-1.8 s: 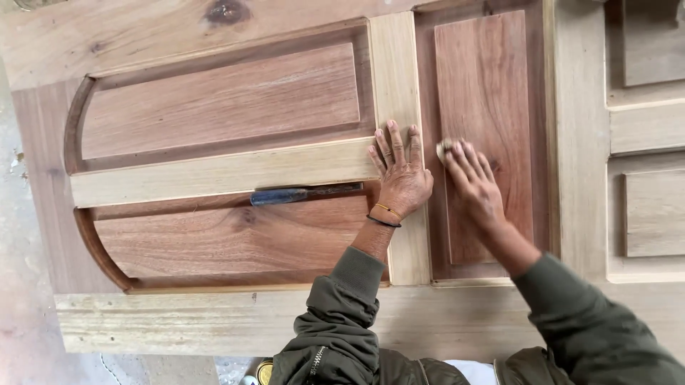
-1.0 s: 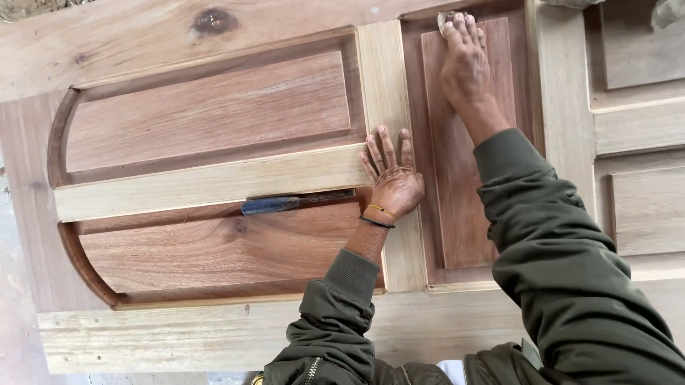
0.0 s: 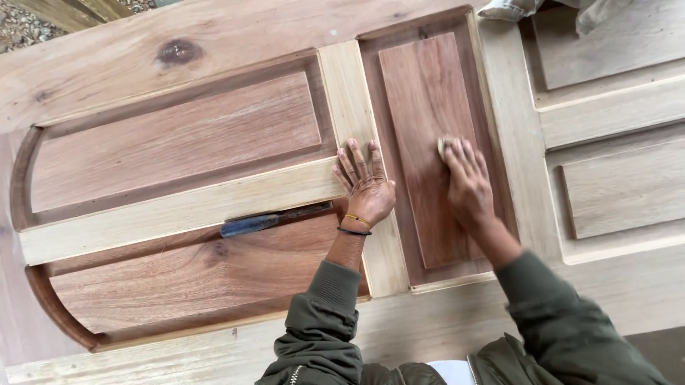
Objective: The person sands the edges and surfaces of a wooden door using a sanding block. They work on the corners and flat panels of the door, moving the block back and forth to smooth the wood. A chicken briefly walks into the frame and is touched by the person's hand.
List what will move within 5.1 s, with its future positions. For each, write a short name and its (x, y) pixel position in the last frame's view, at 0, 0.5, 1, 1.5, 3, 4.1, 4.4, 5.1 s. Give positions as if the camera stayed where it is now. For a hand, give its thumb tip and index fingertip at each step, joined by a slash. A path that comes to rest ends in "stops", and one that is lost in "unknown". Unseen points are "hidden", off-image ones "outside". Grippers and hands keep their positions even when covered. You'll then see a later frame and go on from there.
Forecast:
small pale sanding pad: (445, 147) (460, 122) (451, 91) (438, 37) (455, 221) (437, 199) (440, 248) (419, 219)
left hand: (393, 186)/(371, 144) (395, 186)/(373, 143) (391, 184)/(370, 140) (389, 182)/(367, 138) (401, 228)/(382, 190) (403, 224)/(383, 190) stops
right hand: (453, 170)/(447, 152) (468, 152)/(461, 130) (460, 118)/(451, 99) (446, 54)/(438, 31) (477, 245)/(455, 221) (452, 218)/(435, 198) (462, 276)/(438, 252) (426, 237)/(417, 220)

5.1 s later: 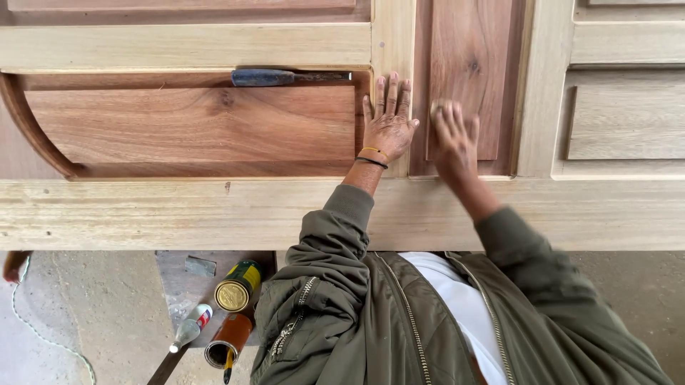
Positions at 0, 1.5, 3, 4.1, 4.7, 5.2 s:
small pale sanding pad: (438, 110) (429, 67) (450, 52) (477, 65) (484, 146) (485, 128)
right hand: (440, 131)/(436, 110) (443, 92)/(430, 65) (463, 78)/(450, 55) (493, 103)/(476, 62) (489, 176)/(485, 147) (487, 157)/(484, 128)

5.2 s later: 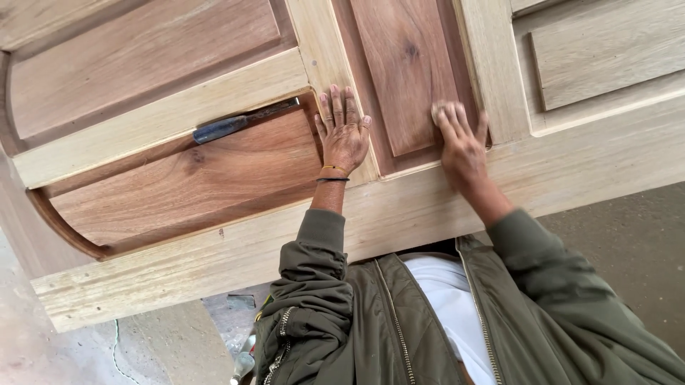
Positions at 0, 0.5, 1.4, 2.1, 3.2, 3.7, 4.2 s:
small pale sanding pad: (440, 111) (430, 79) (436, 122) outside outside outside outside
right hand: (453, 138)/(438, 111) (444, 107)/(432, 81) (455, 146)/(437, 124) outside outside outside outside

